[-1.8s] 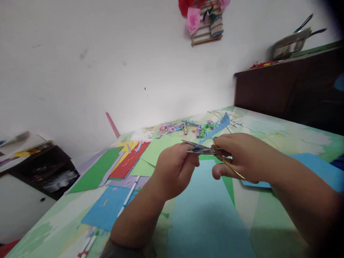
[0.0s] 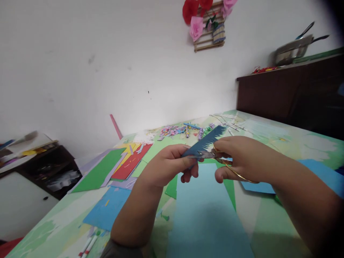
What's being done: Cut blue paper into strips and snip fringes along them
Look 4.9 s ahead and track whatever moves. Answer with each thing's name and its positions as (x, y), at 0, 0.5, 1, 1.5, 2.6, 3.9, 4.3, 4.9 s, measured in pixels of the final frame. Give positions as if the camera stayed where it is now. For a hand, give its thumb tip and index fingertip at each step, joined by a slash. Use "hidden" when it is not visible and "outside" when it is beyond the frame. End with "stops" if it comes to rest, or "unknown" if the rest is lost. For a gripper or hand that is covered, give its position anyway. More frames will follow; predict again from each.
fringed blue paper strip: (206, 140) (207, 143) (210, 141) (212, 144) (204, 139) (210, 142) (210, 147) (205, 136)
left hand: (199, 159)/(198, 167) (201, 157)/(201, 163) (206, 155)/(203, 169) (202, 158)/(204, 173) (197, 158)/(198, 171) (198, 158)/(199, 172) (201, 165)/(201, 171) (201, 153)/(201, 163)
right hand: (210, 176)/(225, 162) (212, 175)/(221, 164) (214, 180)/(218, 164) (213, 186)/(223, 165) (209, 181)/(223, 163) (208, 178)/(224, 168) (209, 181)/(225, 166) (210, 175)/(223, 163)

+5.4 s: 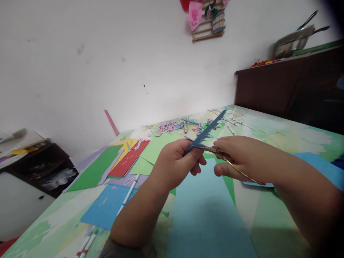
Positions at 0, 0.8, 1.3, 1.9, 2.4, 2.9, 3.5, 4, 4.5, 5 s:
fringed blue paper strip: (206, 132) (211, 143) (206, 130) (212, 141) (214, 148) (204, 126) (207, 127) (211, 129) (212, 129) (214, 136)
left hand: (202, 147)/(202, 161) (201, 159)/(200, 164) (198, 148)/(201, 158) (202, 155)/(202, 161) (202, 157)/(202, 162) (198, 145)/(203, 152) (204, 143)/(200, 157) (205, 147)/(201, 163) (201, 146)/(196, 165) (197, 152)/(192, 164)
right hand: (209, 170)/(222, 163) (207, 174)/(223, 163) (208, 171)/(226, 160) (208, 170)/(225, 160) (210, 172)/(227, 159) (208, 162)/(226, 154) (214, 164)/(230, 159) (219, 172)/(228, 165) (212, 173)/(229, 166) (208, 173)/(228, 163)

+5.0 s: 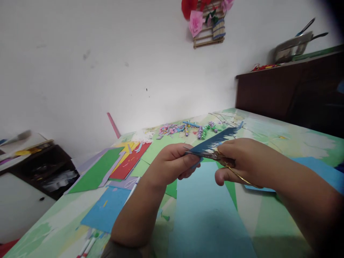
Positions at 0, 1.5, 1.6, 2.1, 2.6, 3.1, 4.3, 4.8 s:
fringed blue paper strip: (215, 140) (215, 134) (217, 135) (221, 143) (212, 131) (223, 136) (215, 133) (216, 134)
left hand: (198, 155)/(193, 167) (201, 150)/(197, 164) (201, 152)/(198, 163) (203, 161)/(200, 167) (198, 151)/(195, 161) (200, 153)/(197, 166) (197, 151)/(195, 163) (200, 152)/(198, 160)
right hand: (209, 176)/(229, 167) (211, 175)/(228, 165) (211, 176)/(229, 165) (214, 181)/(232, 166) (212, 175)/(227, 161) (215, 180)/(230, 165) (211, 174)/(228, 164) (208, 171)/(228, 162)

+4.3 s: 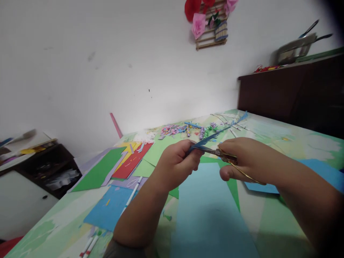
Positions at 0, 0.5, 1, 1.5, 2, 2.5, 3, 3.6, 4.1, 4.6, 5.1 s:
gold-handled scissors: (219, 153) (219, 153) (219, 154) (218, 151) (217, 153) (216, 156) (215, 150) (215, 153) (215, 155) (214, 154) (215, 159)
fringed blue paper strip: (218, 133) (220, 135) (221, 137) (218, 132) (221, 135) (225, 150) (219, 132) (227, 138) (233, 139) (230, 136) (233, 153)
left hand: (201, 151)/(199, 162) (204, 152)/(201, 160) (203, 157)/(199, 163) (201, 153)/(201, 163) (202, 153)/(200, 162) (201, 163)/(200, 165) (199, 152)/(200, 156) (199, 159)/(204, 161) (201, 162)/(205, 162) (201, 161)/(205, 164) (204, 164)/(202, 169)
right hand: (214, 174)/(231, 164) (211, 171)/(232, 163) (215, 177)/(231, 162) (211, 169)/(226, 159) (209, 170)/(226, 162) (209, 176)/(227, 163) (209, 171)/(225, 159) (211, 174)/(223, 163) (210, 176)/(219, 163) (208, 172)/(221, 163) (208, 176)/(224, 163)

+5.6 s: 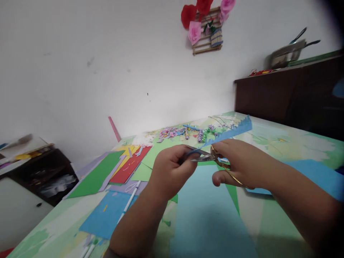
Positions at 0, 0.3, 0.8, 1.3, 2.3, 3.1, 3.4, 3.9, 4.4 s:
fringed blue paper strip: (225, 135) (232, 139) (230, 140) (226, 149) (226, 139) (219, 153) (219, 164) (213, 137) (216, 123)
left hand: (194, 157)/(199, 162) (193, 162)/(202, 168) (197, 157)/(200, 163) (198, 166)/(193, 168) (195, 154)/(199, 158) (195, 161)/(191, 167) (194, 170)/(190, 171) (191, 157)/(194, 161) (192, 146)/(193, 154)
right hand: (207, 180)/(218, 162) (206, 177)/(216, 166) (203, 173)/(218, 163) (204, 175)/(220, 162) (203, 173)/(211, 159) (202, 176)/(218, 163) (203, 179)/(219, 165) (202, 169)/(220, 160) (200, 164)/(210, 159)

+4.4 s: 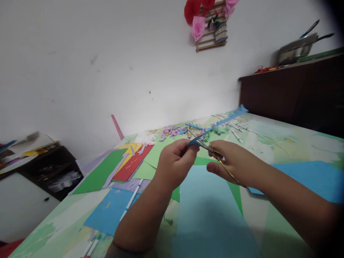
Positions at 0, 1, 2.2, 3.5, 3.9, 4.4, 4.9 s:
gold-handled scissors: (213, 151) (210, 156) (208, 155) (208, 157) stops
fringed blue paper strip: (220, 123) (232, 133) (238, 154) (239, 133) (240, 150) (234, 128) (240, 134)
left hand: (195, 146)/(197, 154) (196, 154)/(200, 161) (197, 155)/(192, 161) (198, 148)/(202, 156) (196, 151)/(194, 159) (195, 146)/(197, 151) (199, 148)/(202, 160)
right hand: (203, 164)/(214, 159) (199, 178)/(208, 162) (197, 167)/(206, 165) (193, 173)/(211, 169) (192, 175)/(208, 167) (197, 174)/(213, 167) (196, 176)/(213, 168)

